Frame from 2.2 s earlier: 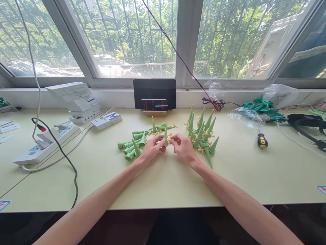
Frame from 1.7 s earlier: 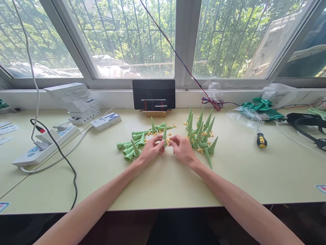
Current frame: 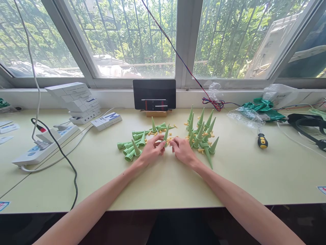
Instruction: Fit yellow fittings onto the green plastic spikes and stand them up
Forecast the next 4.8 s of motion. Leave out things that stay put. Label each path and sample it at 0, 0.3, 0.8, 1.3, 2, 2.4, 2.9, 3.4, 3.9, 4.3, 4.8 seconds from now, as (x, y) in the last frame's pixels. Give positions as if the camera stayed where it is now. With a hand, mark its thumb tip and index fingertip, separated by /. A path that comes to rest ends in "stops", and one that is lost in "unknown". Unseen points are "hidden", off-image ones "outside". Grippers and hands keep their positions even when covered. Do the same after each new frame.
left hand: (167, 142)/(169, 137) (167, 141)/(169, 137) (168, 142)/(170, 137) (168, 142)/(170, 139) (169, 143)/(169, 142) (168, 143)/(169, 145) (168, 142)/(170, 141) (167, 141)/(169, 137) stops

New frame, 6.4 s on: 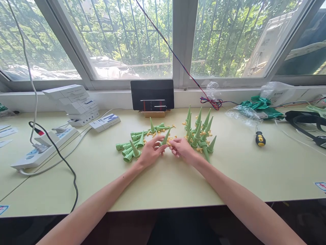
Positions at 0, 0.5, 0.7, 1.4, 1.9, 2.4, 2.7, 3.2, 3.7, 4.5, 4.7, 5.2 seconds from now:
left hand: (168, 146)/(168, 139) (167, 143)/(167, 147) (166, 141)/(165, 149) (165, 141)/(166, 143) (167, 143)/(167, 142) (166, 144)/(167, 143) (167, 145)/(167, 143) (165, 141)/(166, 141) stops
right hand: (168, 142)/(171, 147) (168, 142)/(171, 152) (167, 141)/(170, 151) (169, 141)/(168, 148) (169, 141)/(168, 148) (170, 141)/(171, 149) (169, 141)/(171, 148) (168, 140)/(168, 145) (167, 143)/(167, 150) (166, 146)/(169, 153) (167, 145)/(171, 155) (167, 145)/(172, 152)

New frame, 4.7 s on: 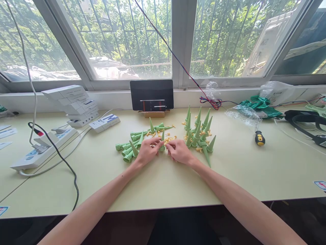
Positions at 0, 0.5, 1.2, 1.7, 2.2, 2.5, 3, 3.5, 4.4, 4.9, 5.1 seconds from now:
left hand: (165, 142)/(165, 141) (164, 142)/(164, 140) (164, 141)/(164, 140) (165, 141)/(165, 139) (167, 146)/(165, 136) (166, 146)/(165, 136) (166, 146)/(165, 136) (167, 147)/(166, 137) stops
right hand: (166, 145)/(170, 154) (167, 145)/(172, 152) (167, 143)/(167, 149) (167, 142)/(168, 149) (167, 142)/(166, 144) (168, 141)/(166, 144) (168, 141)/(166, 143) (168, 141)/(168, 146) (167, 141)/(170, 146) stops

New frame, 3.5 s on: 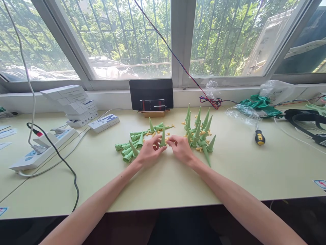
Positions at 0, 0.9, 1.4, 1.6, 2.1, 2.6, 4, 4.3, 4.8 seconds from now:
left hand: (167, 147)/(166, 137) (167, 147)/(166, 137) (168, 148)/(167, 137) (168, 148)/(168, 141) (167, 148)/(168, 145) (168, 148)/(168, 145) (167, 150)/(168, 146) (167, 150)/(168, 145) (167, 149)/(168, 147)

